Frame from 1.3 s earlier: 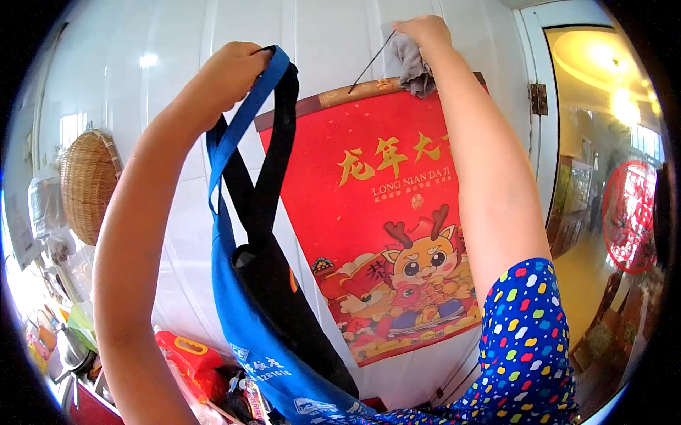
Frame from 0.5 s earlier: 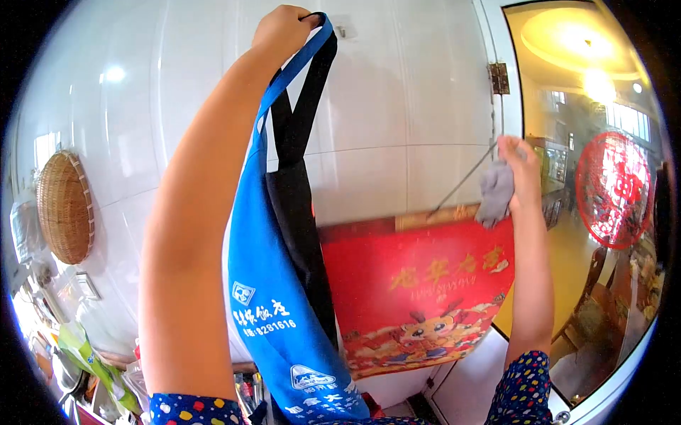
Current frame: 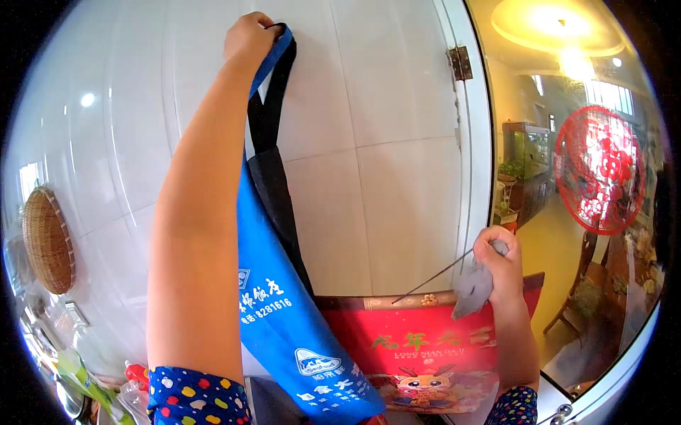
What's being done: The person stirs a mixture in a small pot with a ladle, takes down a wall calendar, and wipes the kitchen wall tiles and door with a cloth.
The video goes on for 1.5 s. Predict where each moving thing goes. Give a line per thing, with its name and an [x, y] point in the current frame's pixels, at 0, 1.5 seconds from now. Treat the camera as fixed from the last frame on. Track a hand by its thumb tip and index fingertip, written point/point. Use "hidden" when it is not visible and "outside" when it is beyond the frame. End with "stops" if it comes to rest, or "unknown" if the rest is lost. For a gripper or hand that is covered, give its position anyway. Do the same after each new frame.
red dragon wall calendar: [428, 351] [446, 414]
grey cleaning cloth: [473, 287] [530, 337]
blue and black aprons: [279, 282] [279, 371]
left hand: [280, 26]/[271, 25] [312, 377]/[334, 377]
right hand: [473, 245]/[477, 248] [565, 277]/[563, 277]

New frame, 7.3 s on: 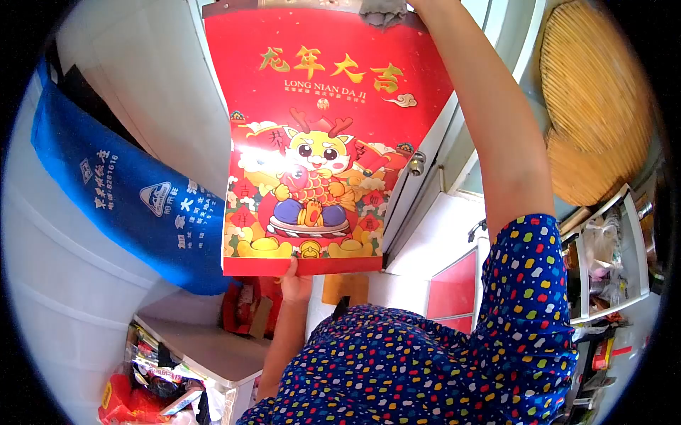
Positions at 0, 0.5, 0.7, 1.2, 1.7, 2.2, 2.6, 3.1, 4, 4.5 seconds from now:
red dragon wall calendar: hidden [309, 157] [317, 203] [325, 224] [292, 198] [348, 233] [369, 239] [418, 228] [418, 230] [398, 247]
grey cleaning cloth: hidden [327, 28] [248, 126] [285, 186] [368, 261] hidden hidden hidden hidden [416, 290]

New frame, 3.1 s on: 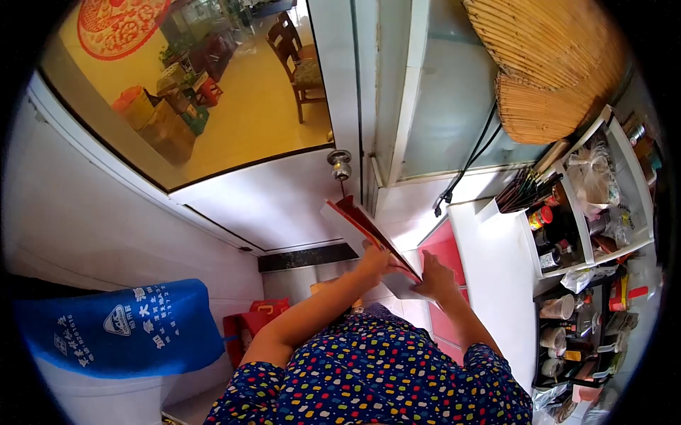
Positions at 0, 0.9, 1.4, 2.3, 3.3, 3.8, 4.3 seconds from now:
red dragon wall calendar: [367, 236] [364, 240] [345, 266] [403, 276] [410, 285] [406, 277] [399, 283]
grey cleaning cloth: hidden hidden [387, 302] hidden hidden hidden [413, 275]
white door with glass pane: [218, 101] [218, 101] [218, 101] [213, 104] [221, 112] [204, 141] [200, 140]
left hand: [395, 256]/[381, 242] [395, 252]/[376, 246] [357, 280]/[354, 266] [355, 170]/[341, 171] [346, 208]/[347, 214] [340, 263]/[340, 263] [342, 280]/[339, 272]
right hand: [416, 283]/[418, 256] [406, 291]/[398, 279] [387, 314]/[384, 297] [432, 308]/[431, 308] [445, 303]/[442, 302] [433, 292]/[430, 288] [394, 265]/[395, 260]

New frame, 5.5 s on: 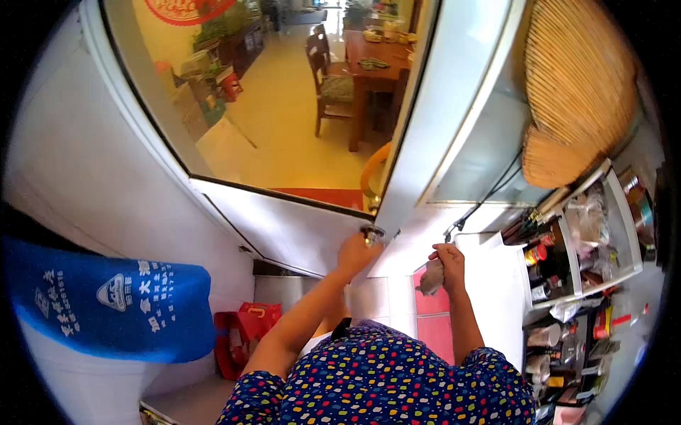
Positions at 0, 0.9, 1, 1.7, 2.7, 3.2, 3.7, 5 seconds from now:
grey cleaning cloth: [431, 277] [420, 311] [417, 307] [367, 135] [330, 160] [276, 243] [98, 145] [73, 157]
white door with glass pane: [282, 122] [282, 104] [278, 105] [284, 93] stops
left hand: [384, 245]/[367, 243] [386, 182]/[378, 192] [386, 183]/[377, 191] [298, 299]/[300, 300] [310, 287]/[309, 284] [265, 247]/[274, 242] [108, 159]/[100, 142] [89, 181]/[79, 156]
right hand: [439, 247]/[433, 247] [433, 286]/[427, 285] [432, 282]/[426, 282] [355, 139]/[364, 133] [325, 168]/[320, 163] [281, 240]/[271, 228] [251, 186]/[243, 183] [229, 152]/[222, 147]

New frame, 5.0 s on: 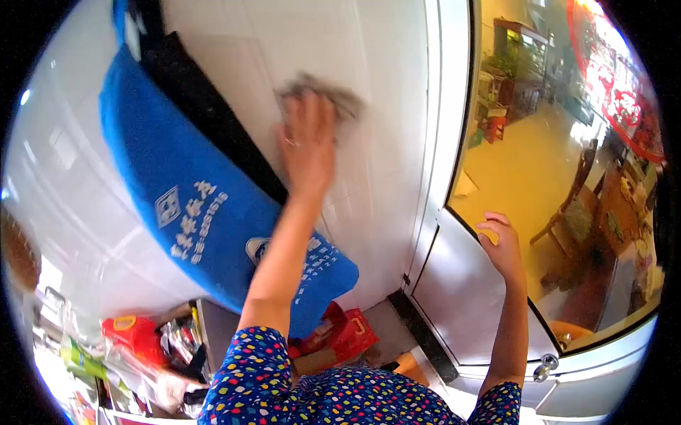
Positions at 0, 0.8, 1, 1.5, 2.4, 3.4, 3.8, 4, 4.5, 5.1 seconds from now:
grey cleaning cloth: [319, 101] [388, 263] [373, 208] [220, 161] [222, 91] [142, 42] hidden outside outside hidden
blue and black aprons: [208, 197] [208, 197] [208, 197] [133, 235] [112, 233] [106, 235] [101, 224] [99, 225] [97, 218] [98, 230]
left hand: [325, 140]/[327, 108] [373, 255]/[393, 224] [314, 253]/[317, 206] [175, 271]/[159, 233] [139, 227]/[110, 182] [137, 230]/[109, 181] [136, 231]/[110, 180] [138, 230]/[109, 182] [139, 228]/[109, 182] [133, 224]/[95, 166]
right hand: [483, 236]/[482, 226] [403, 254]/[380, 244] [389, 198]/[372, 185] [243, 163]/[234, 154] [245, 80]/[240, 82] [157, 51]/[143, 40] outside outside outside unknown

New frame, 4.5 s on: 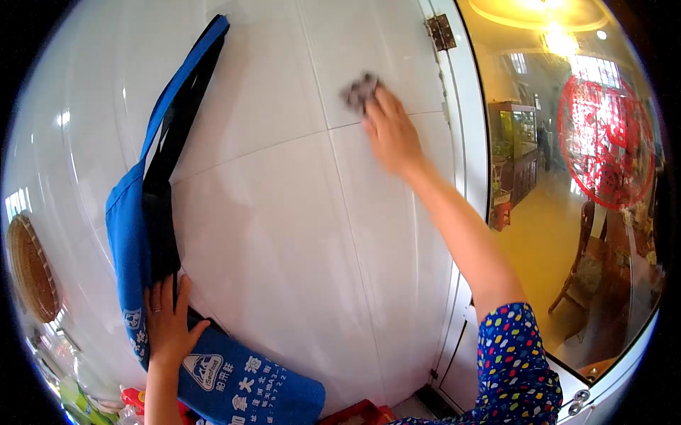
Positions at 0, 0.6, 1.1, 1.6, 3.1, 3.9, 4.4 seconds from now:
grey cleaning cloth: [362, 92] [359, 41] [317, 333] [269, 264] [261, 401] [199, 376] [221, 378]
blue and black aprons: [160, 303] [166, 318] [180, 307] [196, 332] [327, 283] stops
left hand: [204, 322]/[182, 277] [210, 320]/[181, 264] [206, 325]/[198, 298] [208, 321]/[206, 298] [254, 396]/[249, 389] [196, 361]/[194, 378] [215, 355]/[206, 375]
right hand: [368, 118]/[369, 96] [348, 81]/[353, 50] [327, 332]/[309, 329] [297, 277]/[277, 272] [321, 407]/[297, 389] [241, 362]/[224, 355] [211, 312]/[192, 302]

